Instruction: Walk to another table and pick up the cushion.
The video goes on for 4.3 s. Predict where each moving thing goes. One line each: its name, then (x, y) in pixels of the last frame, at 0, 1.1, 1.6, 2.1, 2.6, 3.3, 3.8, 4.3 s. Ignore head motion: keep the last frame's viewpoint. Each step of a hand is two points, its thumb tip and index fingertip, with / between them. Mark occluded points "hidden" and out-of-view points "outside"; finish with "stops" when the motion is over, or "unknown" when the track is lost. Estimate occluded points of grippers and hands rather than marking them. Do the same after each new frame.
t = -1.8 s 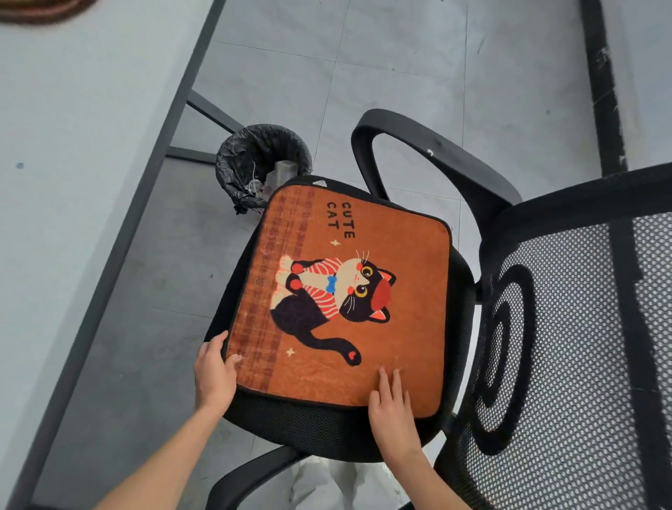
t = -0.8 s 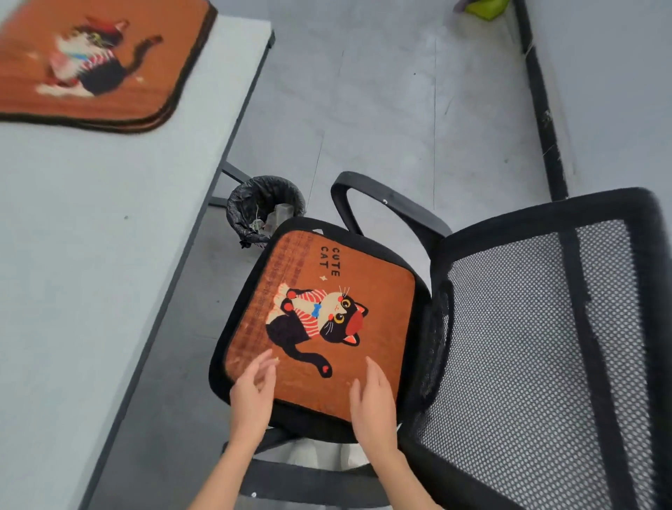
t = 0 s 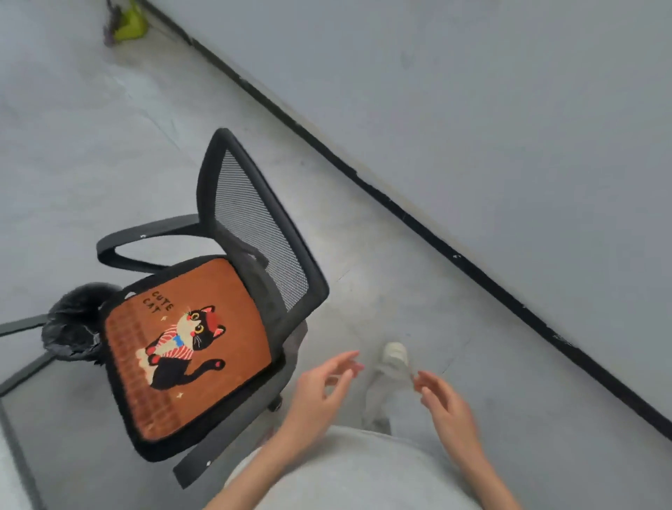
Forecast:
left hand: (352, 372)/(363, 354) (277, 108)/(274, 97) (171, 48)/(167, 40) (73, 89)/(62, 81) outside outside outside outside
right hand: (420, 392)/(412, 376) (348, 104)/(338, 97) (228, 41)/(217, 35) (38, 26)/(26, 25) outside outside outside outside

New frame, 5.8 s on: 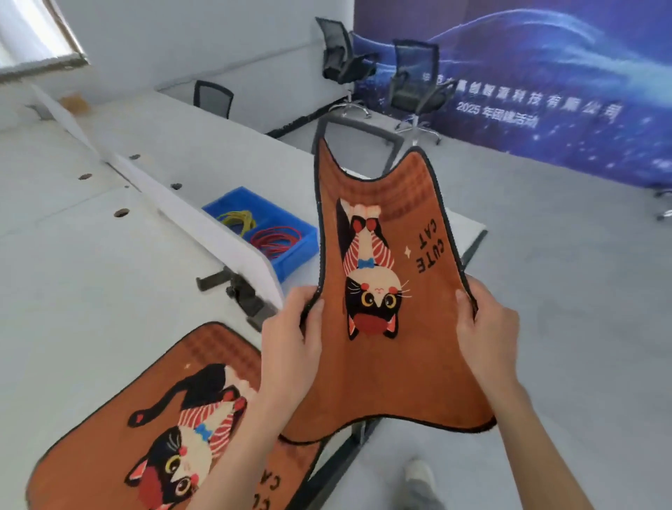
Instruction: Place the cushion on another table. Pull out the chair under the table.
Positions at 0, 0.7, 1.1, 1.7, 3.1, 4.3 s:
orange cat-print cushion: (380, 310) (560, 232) (536, 164) (438, 157) (358, 245) (358, 245)
black mesh office chair: (357, 142) (357, 142) (357, 142) (357, 142) (368, 148) (400, 128)
left hand: (320, 298)/(327, 299) (519, 201)/(519, 201) (504, 146)/(506, 145) (450, 144)/(446, 145) (384, 151)/(372, 154) (431, 109)/(413, 112)
right hand: (461, 289)/(454, 273) (638, 219)/(628, 215) (584, 141)/(578, 141) (465, 114)/(454, 117) (370, 113)/(363, 113) (403, 108)/(405, 106)

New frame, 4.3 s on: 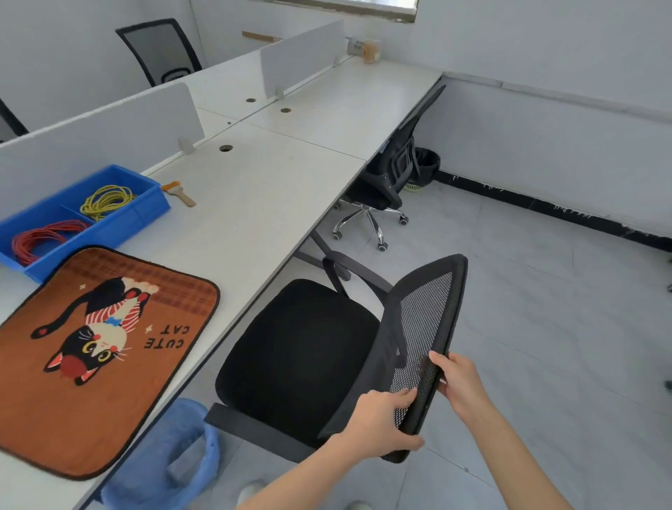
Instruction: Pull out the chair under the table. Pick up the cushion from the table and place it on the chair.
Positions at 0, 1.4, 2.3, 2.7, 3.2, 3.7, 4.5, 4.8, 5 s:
orange cat-print cushion: (92, 347) (92, 347) (102, 349) (111, 353) (190, 370) (299, 361) (340, 370) stops
black mesh office chair: (362, 363) (401, 400) (419, 411) stops
left hand: (424, 436)/(417, 383) outside/(504, 471) (53, 391)/(63, 377) (62, 394)/(59, 378) (92, 360)/(69, 342) (230, 337)/(230, 341) (277, 383)/(274, 381) (278, 378)/(271, 370) (279, 378)/(278, 375)
right hand: (428, 354)/(425, 358) (511, 417)/(502, 421) (160, 360)/(166, 356) (154, 357)/(165, 358) (252, 358)/(253, 352) (361, 337)/(361, 331) (363, 421)/(381, 418) (377, 433)/(396, 435) (379, 438)/(393, 445)

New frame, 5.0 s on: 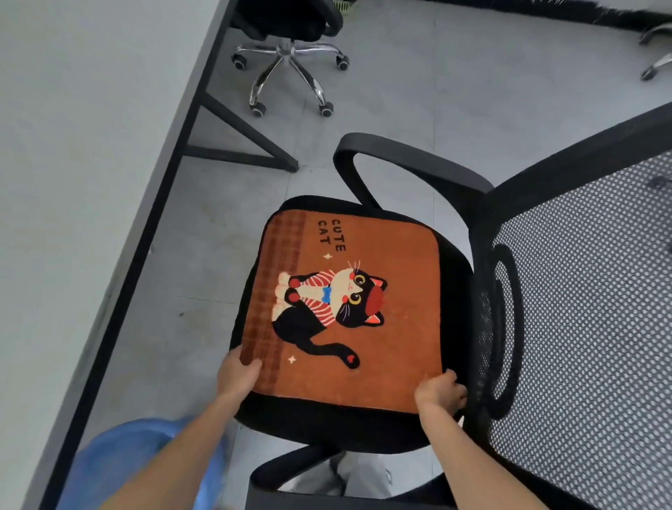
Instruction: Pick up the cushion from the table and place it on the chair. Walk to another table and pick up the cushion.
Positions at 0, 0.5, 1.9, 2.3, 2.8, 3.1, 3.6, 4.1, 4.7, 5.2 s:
orange cat-print cushion: (344, 308) (344, 317) (348, 324) stops
right hand: (432, 377)/(449, 376) (425, 383)/(445, 371) outside unknown

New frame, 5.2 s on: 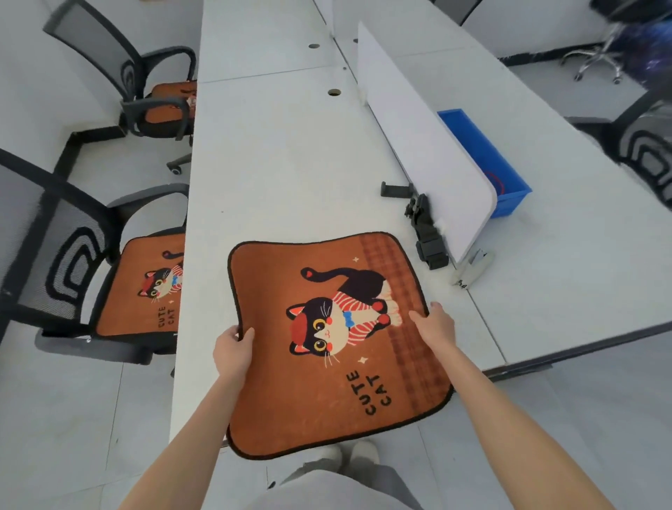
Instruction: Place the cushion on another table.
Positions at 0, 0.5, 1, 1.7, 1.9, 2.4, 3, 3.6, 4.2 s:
orange cat-print cushion: (334, 336) (395, 366) outside outside outside outside outside outside (638, 18)
left hand: (252, 327)/(243, 328) (371, 322)/(372, 328) outside outside outside outside outside outside outside
right hand: (410, 311)/(424, 307) (456, 356)/(462, 340) outside outside outside outside outside outside outside

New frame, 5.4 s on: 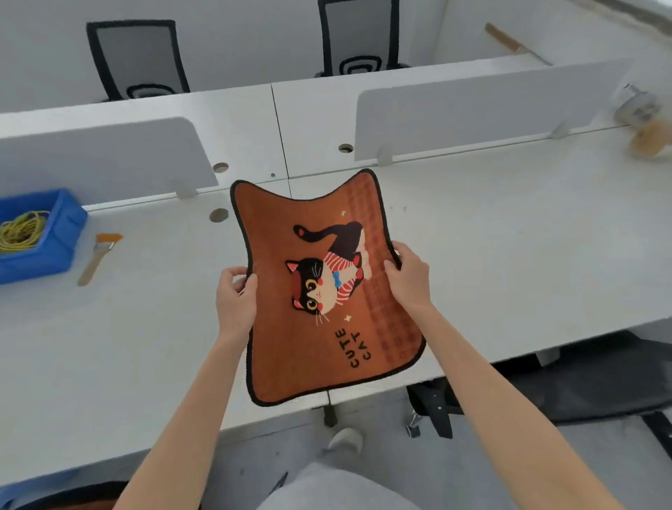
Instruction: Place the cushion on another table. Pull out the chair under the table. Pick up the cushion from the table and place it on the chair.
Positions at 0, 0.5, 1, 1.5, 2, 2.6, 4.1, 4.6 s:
orange cat-print cushion: (326, 289) (325, 302) (338, 291) (338, 291) (338, 291) (338, 291) (326, 298) (349, 306)
black mesh office chair: (567, 381) (567, 381) (579, 383) (590, 400) outside outside (580, 459) (580, 459)
left hand: (254, 274)/(252, 274) (288, 300)/(280, 281) (546, 423)/(549, 393) (580, 477)/(610, 442) outside outside (251, 320)/(236, 309) (276, 280)/(273, 283)
right hand: (387, 254)/(386, 240) (416, 299)/(423, 279) (645, 423)/outside (666, 433)/(666, 425) outside outside (413, 318)/(409, 311) (437, 298)/(436, 301)

